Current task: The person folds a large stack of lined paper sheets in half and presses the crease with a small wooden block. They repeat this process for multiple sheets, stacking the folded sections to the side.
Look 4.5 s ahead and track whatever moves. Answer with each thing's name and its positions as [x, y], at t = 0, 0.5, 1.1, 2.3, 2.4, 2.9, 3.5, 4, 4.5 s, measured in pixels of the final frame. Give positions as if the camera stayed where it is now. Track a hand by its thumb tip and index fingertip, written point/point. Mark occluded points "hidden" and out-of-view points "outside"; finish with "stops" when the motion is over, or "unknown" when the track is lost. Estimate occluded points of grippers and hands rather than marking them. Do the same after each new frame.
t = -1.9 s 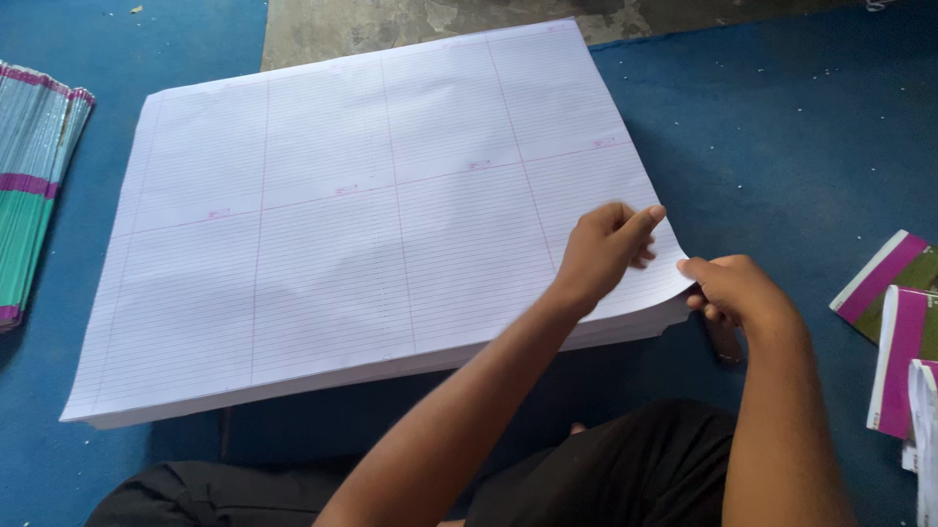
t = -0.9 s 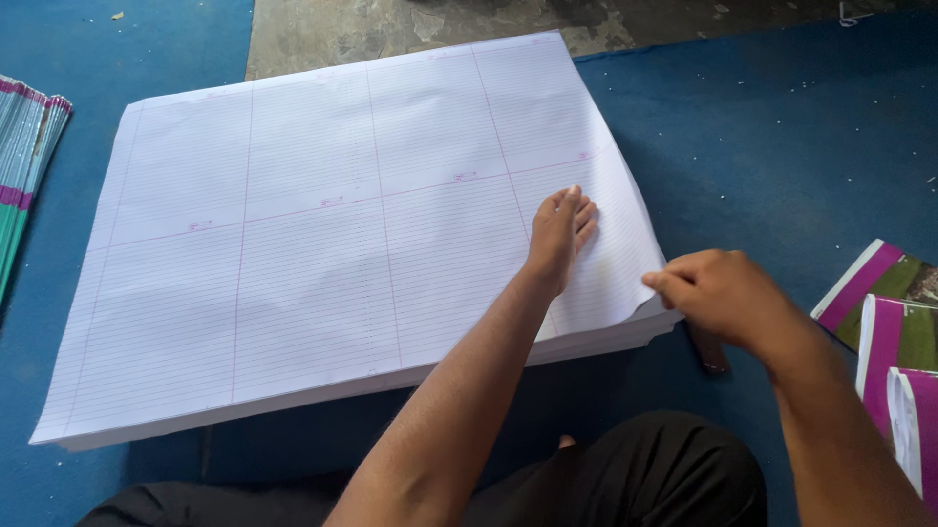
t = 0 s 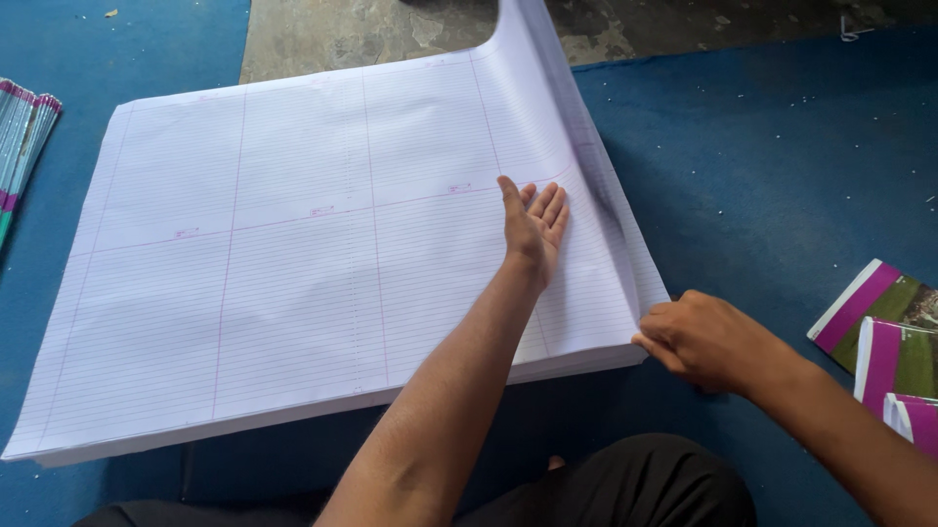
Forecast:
left hand: [501, 182]/[532, 187] [486, 163]/[527, 172] [504, 146]/[528, 160] [569, 175]/[514, 128] [566, 186]/[560, 150] [577, 164]/[568, 159] [574, 167]/[569, 161] [568, 162]/[580, 168] [583, 170]/[570, 162]

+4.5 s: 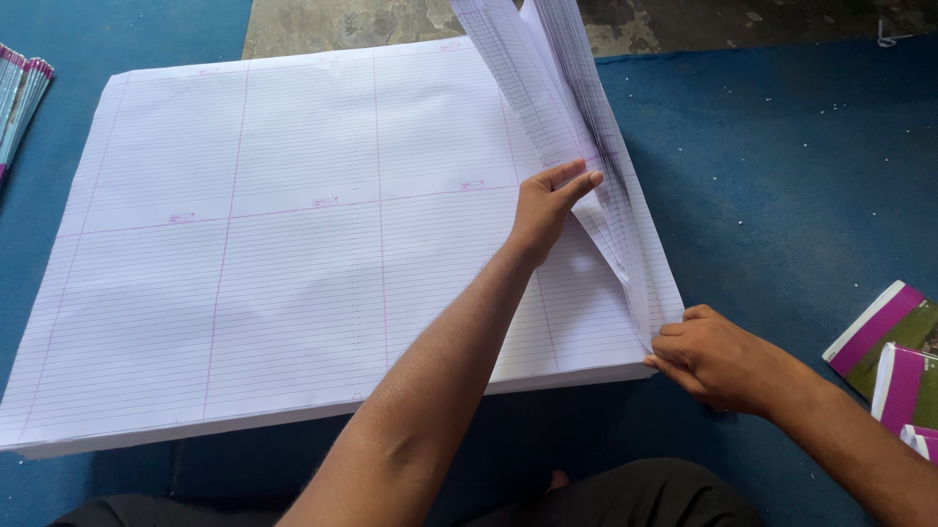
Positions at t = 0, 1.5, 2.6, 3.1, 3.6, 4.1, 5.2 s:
bunch of large lined paper sheets: [371, 218] [370, 219] [376, 218] [353, 220] [307, 227] [271, 234] [220, 244]
left hand: [598, 175]/[584, 165] [592, 181]/[592, 190] [590, 168]/[568, 156] [593, 149]/[571, 169] [424, 171]/[419, 182] [273, 225]/[267, 230] [79, 262]/[70, 264]
right hand: [647, 364]/[670, 381] [649, 366]/[682, 374] [655, 218]/[660, 228] [584, 188]/[592, 191] [429, 196]/[453, 205] [392, 242]/[433, 172] [297, 264]/[336, 190]

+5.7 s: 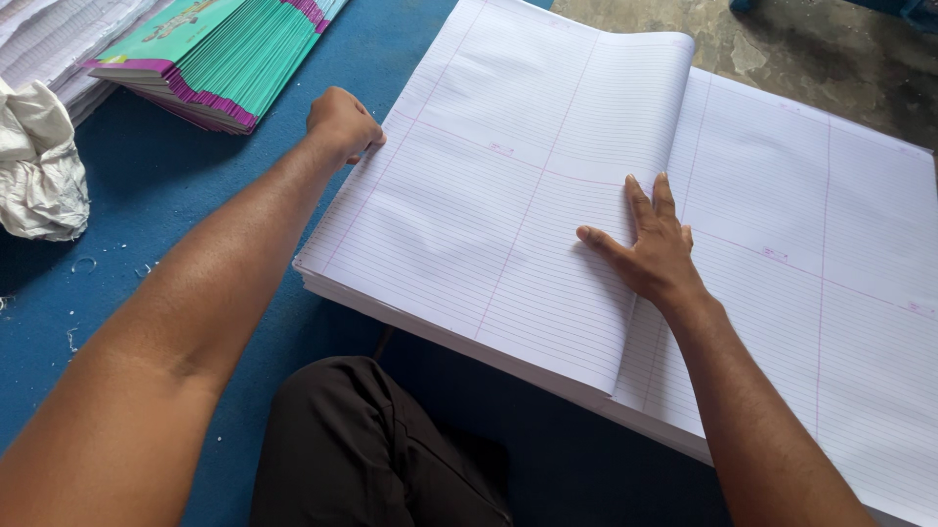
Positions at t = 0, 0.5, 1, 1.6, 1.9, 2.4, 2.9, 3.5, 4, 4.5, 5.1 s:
small dark wooden block: outside outside outside outside outside outside outside outside outside [822, 270] [629, 250]
left hand: [381, 139]/[373, 134] [378, 139]/[374, 136] [372, 139]/[371, 134] [560, 248]/[537, 180] [560, 242]/[548, 169] [549, 240]/[536, 167] [544, 239]/[533, 167] [544, 237]/[534, 169] [545, 238]/[536, 168] [541, 239]/[553, 158] [542, 242]/[558, 166]
right hand: [580, 234]/[631, 183] [618, 210]/[654, 179] [608, 216]/[650, 186] [604, 215]/[646, 185] [626, 203]/[649, 180] [855, 315]/[863, 312] [915, 466]/[925, 463] outside outside [791, 275]/[787, 227] [626, 265]/[603, 232]

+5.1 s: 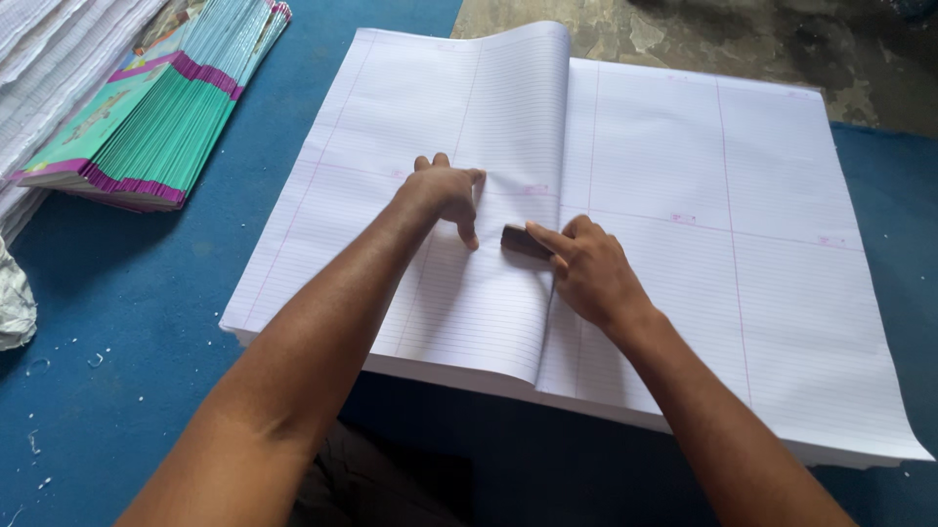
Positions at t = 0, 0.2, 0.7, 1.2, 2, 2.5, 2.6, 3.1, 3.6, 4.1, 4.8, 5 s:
small dark wooden block: [536, 244] [540, 237] [556, 145] [566, 89] [573, 94] [553, 174] [550, 190] [536, 311] [547, 367] [693, 239] [746, 271] [746, 271]
left hand: [475, 251]/[480, 177] [477, 253]/[479, 180] [476, 254]/[479, 180] [476, 253]/[477, 179] [477, 250]/[478, 176] [475, 256]/[479, 185] [474, 256]/[478, 184] [476, 250]/[471, 179] [476, 250]/[469, 182] [478, 250]/[466, 190] [484, 246]/[456, 216] [483, 245]/[458, 209]
right hand: [553, 257]/[526, 231] [558, 253]/[533, 221] [570, 159]/[553, 128] [577, 104]/[571, 70] [579, 108]/[576, 76] [564, 188]/[551, 156] [559, 202]/[545, 171] [552, 320]/[520, 296] [568, 375]/[531, 355] [691, 249]/[698, 220] [590, 213]/[604, 211] [546, 202]/[579, 208]

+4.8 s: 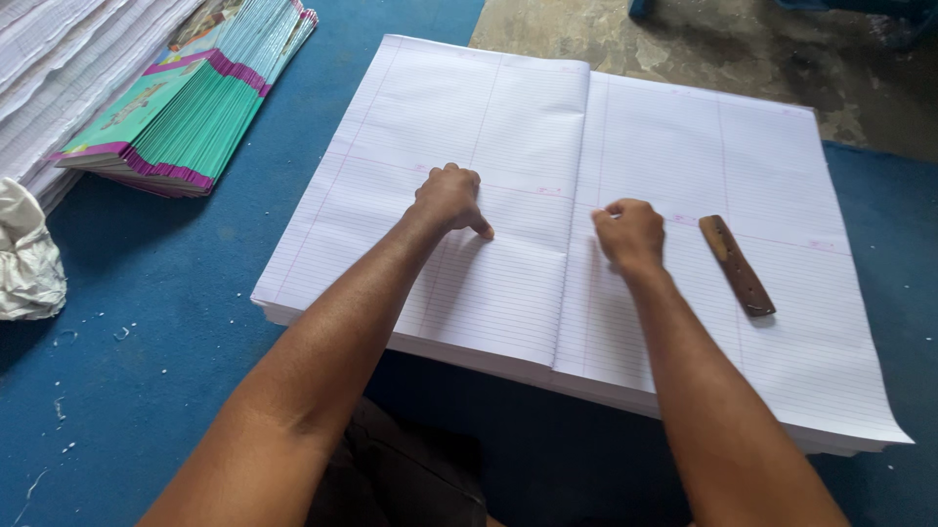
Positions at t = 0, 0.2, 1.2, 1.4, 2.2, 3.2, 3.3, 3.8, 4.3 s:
bunch of large lined paper sheets: [443, 190] [444, 189] [536, 204] [531, 201] [493, 204] [473, 197] stops
left hand: [496, 238]/[471, 210] [496, 237]/[472, 204] [404, 196]/[392, 191] [413, 197]/[395, 190] [405, 199]/[402, 200] [422, 200]/[408, 199] [422, 201]/[407, 199] [416, 200]/[406, 197] [411, 202]/[408, 196]
right hand: [595, 211]/[609, 211] [556, 199]/[586, 207] [650, 202]/[650, 203] [639, 176]/[634, 183] [525, 207]/[562, 167] [457, 206]/[499, 164] [467, 196]/[505, 158] [484, 199]/[519, 158] [478, 208]/[514, 164]

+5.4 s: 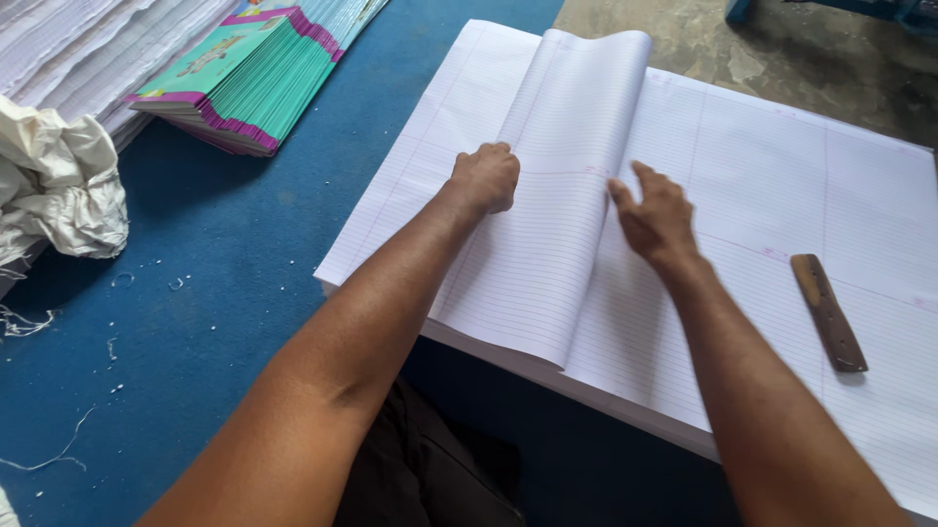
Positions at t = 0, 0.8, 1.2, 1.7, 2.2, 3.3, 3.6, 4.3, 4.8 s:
small dark wooden block: [828, 312] [818, 285] [627, 211] [602, 224] [630, 123] [648, 89] [625, 136] [585, 292] [582, 350]
left hand: [491, 189]/[499, 192] [517, 217]/[535, 154] [517, 220]/[541, 175] [518, 223]/[548, 167] [516, 224]/[548, 171] [516, 227]/[544, 179] [516, 226]/[544, 175] [511, 218]/[538, 172] [509, 216]/[530, 176]
right hand: [610, 183]/[637, 163] [807, 299]/[824, 291] [641, 234]/[624, 194] [612, 244]/[600, 211] [639, 147]/[633, 110] [651, 113]/[654, 81] [633, 155]/[626, 123] [594, 310]/[572, 279] [594, 358]/[563, 333]

